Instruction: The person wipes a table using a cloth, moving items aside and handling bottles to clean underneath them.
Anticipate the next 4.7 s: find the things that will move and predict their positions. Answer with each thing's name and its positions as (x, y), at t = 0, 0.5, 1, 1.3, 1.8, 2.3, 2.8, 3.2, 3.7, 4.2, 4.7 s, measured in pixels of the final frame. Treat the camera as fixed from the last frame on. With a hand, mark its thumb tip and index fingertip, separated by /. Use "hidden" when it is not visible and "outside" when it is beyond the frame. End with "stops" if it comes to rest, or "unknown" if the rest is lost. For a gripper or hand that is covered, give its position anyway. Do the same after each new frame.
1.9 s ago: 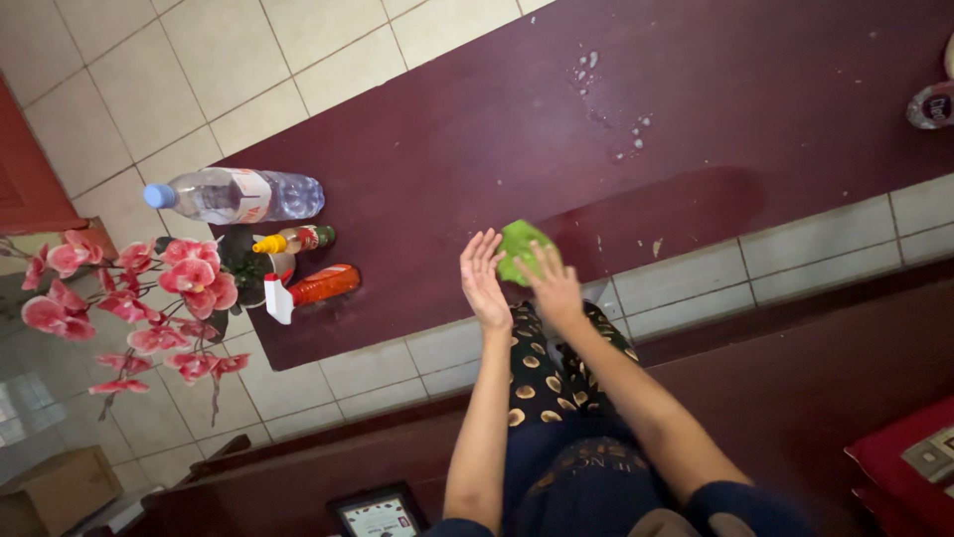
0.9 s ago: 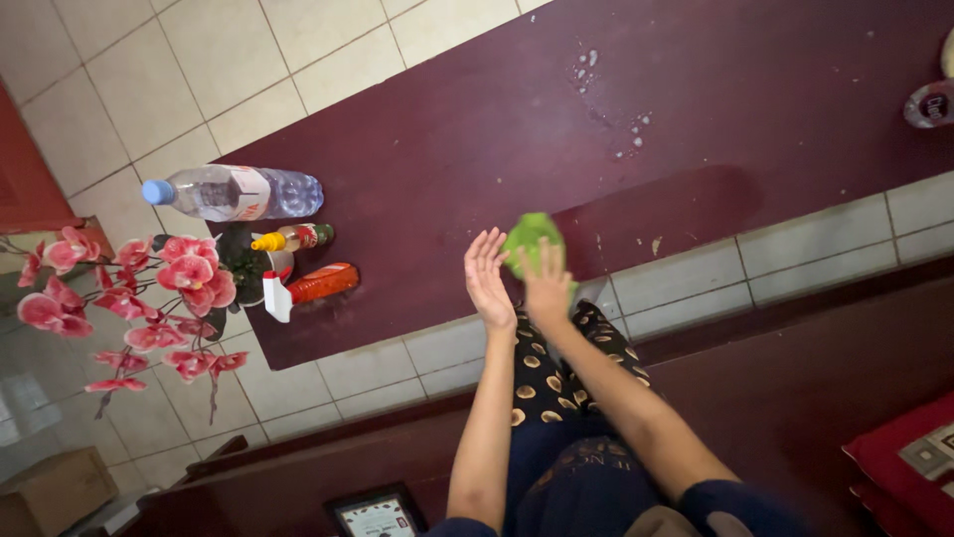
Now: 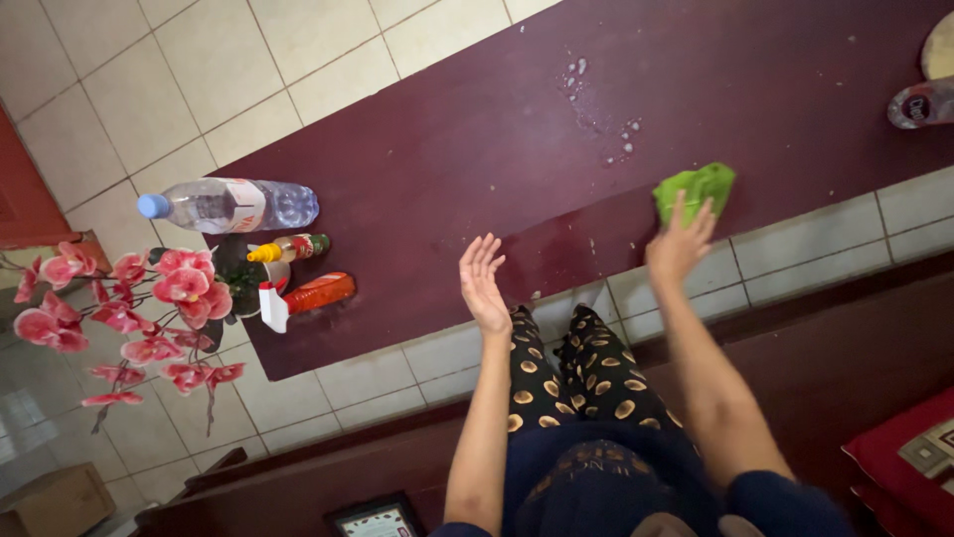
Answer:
green cloth: (693, 194) (512, 272) (665, 197) (689, 194) (515, 262) (626, 210) (641, 209) (515, 269) (644, 204) (612, 208) (502, 252)
right hand: (667, 233)/(682, 188) (506, 305)/(497, 275) (659, 241)/(659, 197) (665, 235)/(678, 188) (510, 291)/(498, 266) (631, 251)/(622, 214) (629, 242)/(631, 203) (505, 303)/(496, 275) (647, 241)/(639, 204) (600, 240)/(601, 202) (498, 273)/(490, 254)

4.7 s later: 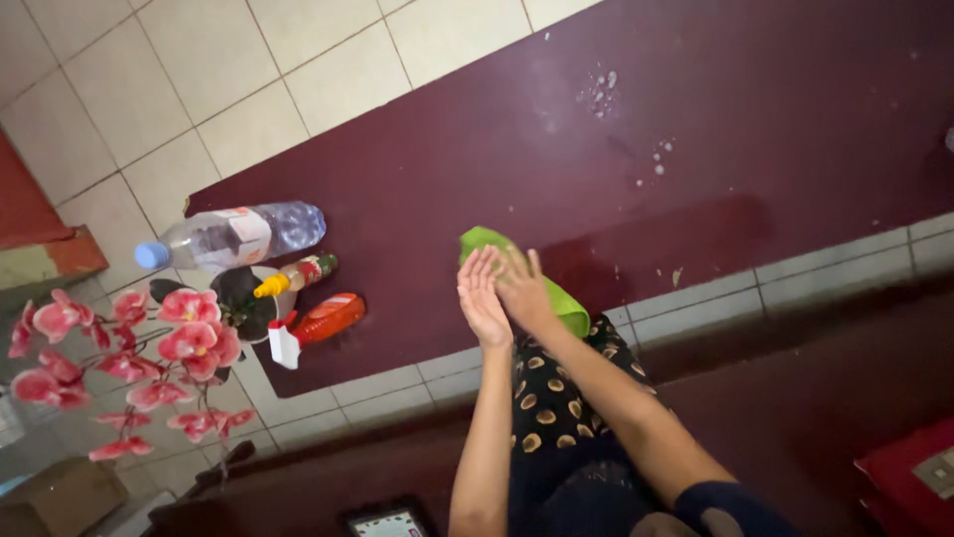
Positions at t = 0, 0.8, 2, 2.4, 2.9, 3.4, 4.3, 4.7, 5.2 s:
green cloth: (510, 265) (632, 165) (671, 158) (512, 270) (713, 151) (563, 190) (737, 146) (572, 186) (506, 232)
left hand: (459, 285)/(476, 251) (459, 248)/(479, 216) (450, 240)/(474, 206) (439, 240)/(463, 203) (437, 234)/(459, 201) (436, 235)/(459, 202) (431, 237)/(454, 201) (436, 237)/(459, 202) (439, 239)/(462, 204)
right hand: (505, 287)/(497, 268) (614, 194)/(619, 159) (648, 187)/(663, 147) (479, 277)/(478, 248) (691, 178)/(707, 140) (543, 216)/(549, 185) (705, 172)/(727, 136) (562, 210)/(558, 180) (515, 254)/(492, 236)

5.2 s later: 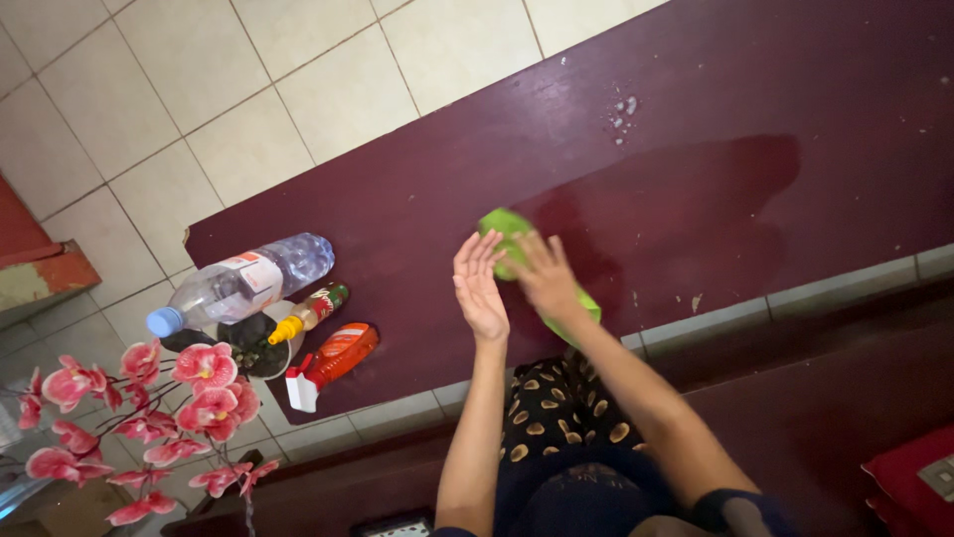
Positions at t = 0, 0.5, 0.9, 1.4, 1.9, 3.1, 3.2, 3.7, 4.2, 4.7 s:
green cloth: (519, 251) (760, 167) (568, 224) (540, 241) (744, 173) (762, 165) (771, 166) (533, 247) (569, 225) (727, 170)
right hand: (528, 273)/(504, 255) (722, 191)/(748, 156) (567, 254)/(561, 223) (556, 267)/(537, 245) (709, 194)/(741, 160) (725, 196)/(748, 161) (734, 190)/(762, 155) (536, 274)/(523, 247) (581, 249)/(565, 231) (693, 193)/(714, 159)

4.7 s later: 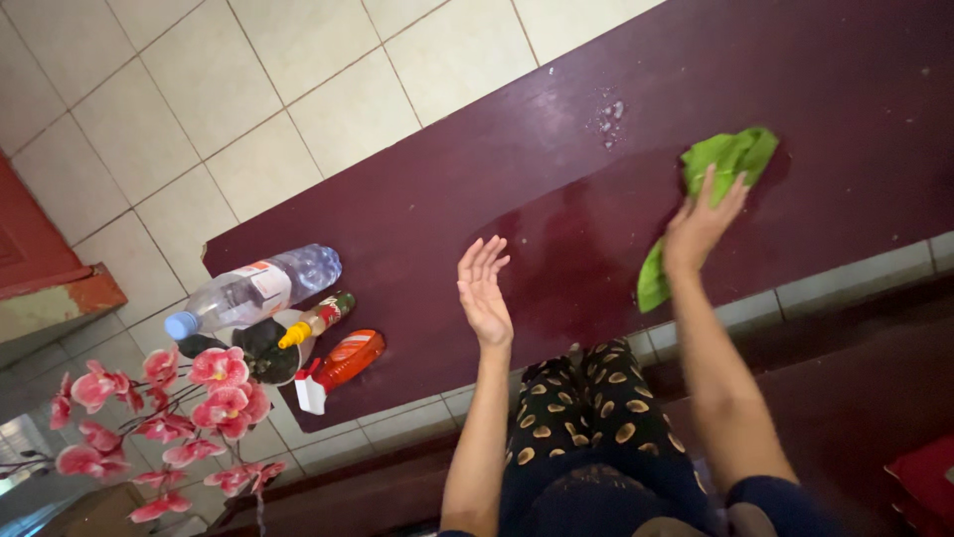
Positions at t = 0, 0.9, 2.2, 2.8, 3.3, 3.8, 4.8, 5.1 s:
green cloth: (721, 172) (591, 206) (565, 234) (682, 184) (516, 270) (742, 167) (529, 232) (703, 164)
left hand: (459, 281)/(479, 241) (504, 259)/(503, 209) (487, 264)/(482, 214) (490, 268)/(487, 218) (483, 269)/(481, 220) (476, 272)/(474, 220) (472, 273)/(469, 222) (469, 271)/(469, 220)
right hand: (689, 195)/(708, 161) (604, 235)/(588, 208) (586, 256)/(564, 244) (663, 214)/(671, 179) (513, 287)/(503, 265) (711, 206)/(719, 180) (549, 253)/(529, 233) (692, 194)/(702, 162)

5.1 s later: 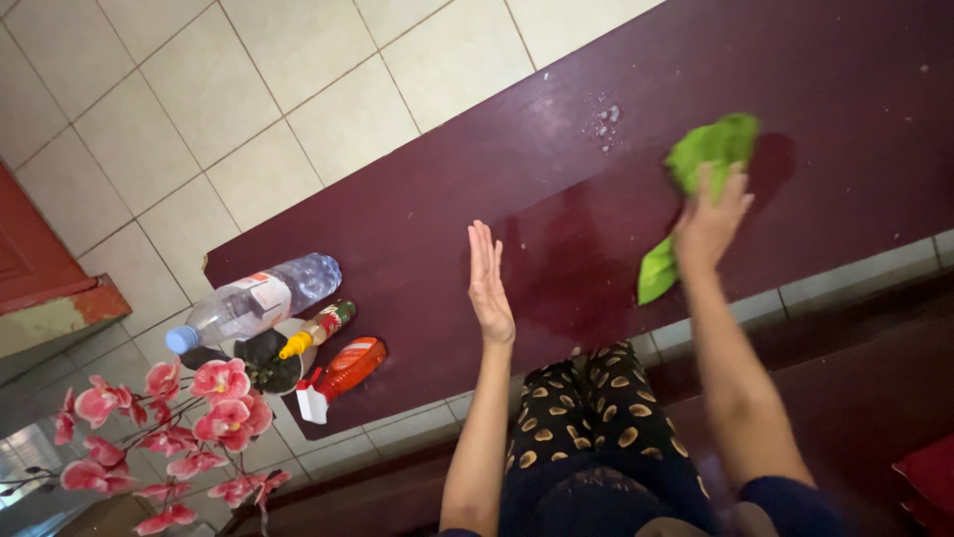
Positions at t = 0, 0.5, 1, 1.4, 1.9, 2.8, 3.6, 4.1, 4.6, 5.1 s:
green cloth: (707, 163) (586, 212) (522, 250) (736, 163) (562, 225) (746, 154) (510, 250) (728, 158) (557, 221) (524, 238)
right hand: (696, 193)/(705, 161) (586, 247)/(577, 217) (547, 274)/(517, 257) (713, 196)/(723, 163) (558, 250)/(553, 227) (715, 178)/(741, 147) (514, 269)/(501, 248) (701, 200)/(715, 157) (555, 249)/(551, 220) (545, 262)/(524, 243)

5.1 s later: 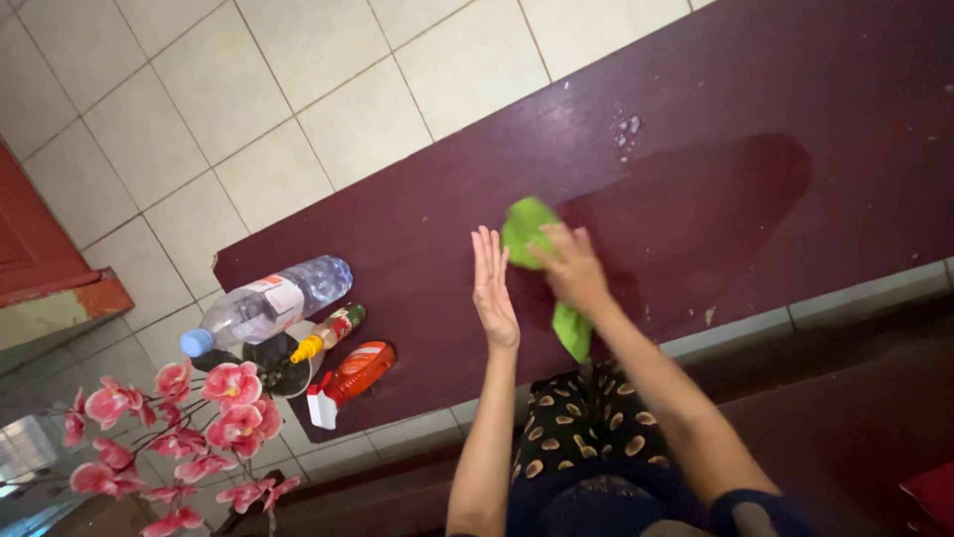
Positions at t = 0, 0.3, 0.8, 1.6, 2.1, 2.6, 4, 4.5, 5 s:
green cloth: (534, 240) (723, 165) (570, 215) (710, 166) (620, 198) (507, 280) (507, 281) (756, 150) (537, 187)
left hand: (479, 283)/(475, 231) (477, 278)/(477, 226) (484, 279)/(481, 227) (475, 281)/(474, 229) (480, 279)/(478, 226) (475, 281)/(470, 228) (477, 280)/(475, 228) (472, 276)/(472, 225) (459, 260)/(461, 211)
right hand: (554, 264)/(534, 245) (704, 202)/(721, 164) (562, 242)/(563, 216) (698, 203)/(709, 168) (615, 234)/(613, 197) (520, 293)/(495, 275) (511, 297)/(498, 273) (731, 184)/(745, 148) (524, 222)/(529, 190)

